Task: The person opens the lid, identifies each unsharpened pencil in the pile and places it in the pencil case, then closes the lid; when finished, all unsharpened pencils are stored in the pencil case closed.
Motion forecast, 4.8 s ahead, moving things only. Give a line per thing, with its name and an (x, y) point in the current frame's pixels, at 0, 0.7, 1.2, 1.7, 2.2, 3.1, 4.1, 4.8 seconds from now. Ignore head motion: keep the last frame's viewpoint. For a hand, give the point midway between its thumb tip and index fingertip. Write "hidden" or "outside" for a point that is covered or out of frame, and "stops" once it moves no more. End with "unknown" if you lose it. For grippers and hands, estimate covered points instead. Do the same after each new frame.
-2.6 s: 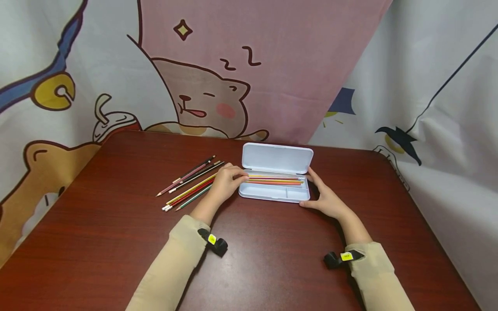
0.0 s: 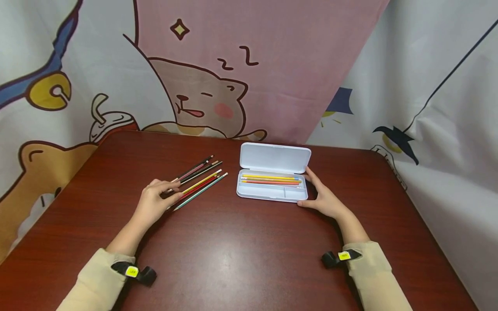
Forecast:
yellow pencil: (193, 187) (193, 187) (193, 185) (195, 182) (210, 180) (254, 177) (272, 179) (272, 181)
left hand: (186, 192) (173, 198) (174, 199) (171, 195) (187, 190) (234, 180) (254, 179) (250, 178)

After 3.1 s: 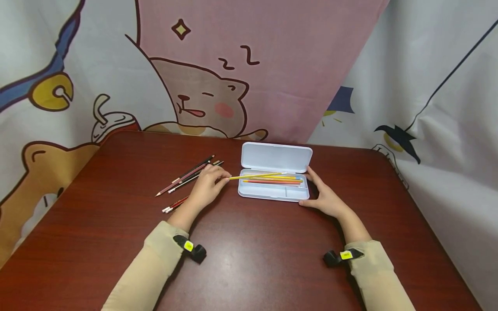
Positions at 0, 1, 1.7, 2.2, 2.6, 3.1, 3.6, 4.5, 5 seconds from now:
yellow pencil: (256, 176) (274, 179) stops
black striped pencil: (195, 177) (195, 177) (195, 177) (195, 177) (195, 177) (195, 177) (196, 176) (206, 173) (232, 176)
left hand: (235, 179) (256, 178) (252, 178) (231, 182) (207, 184) (186, 186) (184, 190) (186, 184) (211, 183)

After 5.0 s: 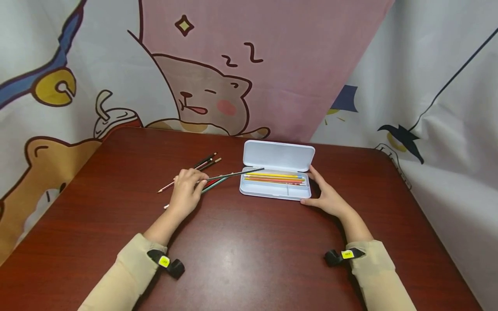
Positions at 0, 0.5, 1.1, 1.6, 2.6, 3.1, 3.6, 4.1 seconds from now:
black striped pencil: (234, 174) (259, 175) (273, 175) (277, 176) stops
left hand: (213, 180) (237, 178) (250, 174) (257, 174) (260, 174) (262, 170) (267, 150) (263, 140)

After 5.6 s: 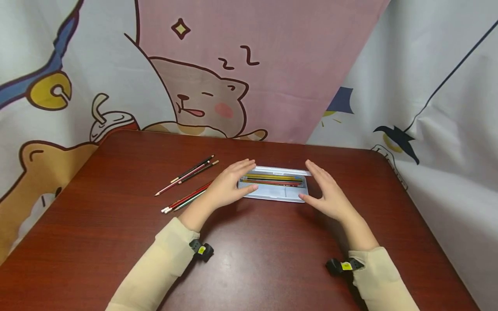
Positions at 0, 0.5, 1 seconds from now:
left hand: (262, 176) (263, 196) unknown
right hand: (308, 180) (303, 200) (301, 206)

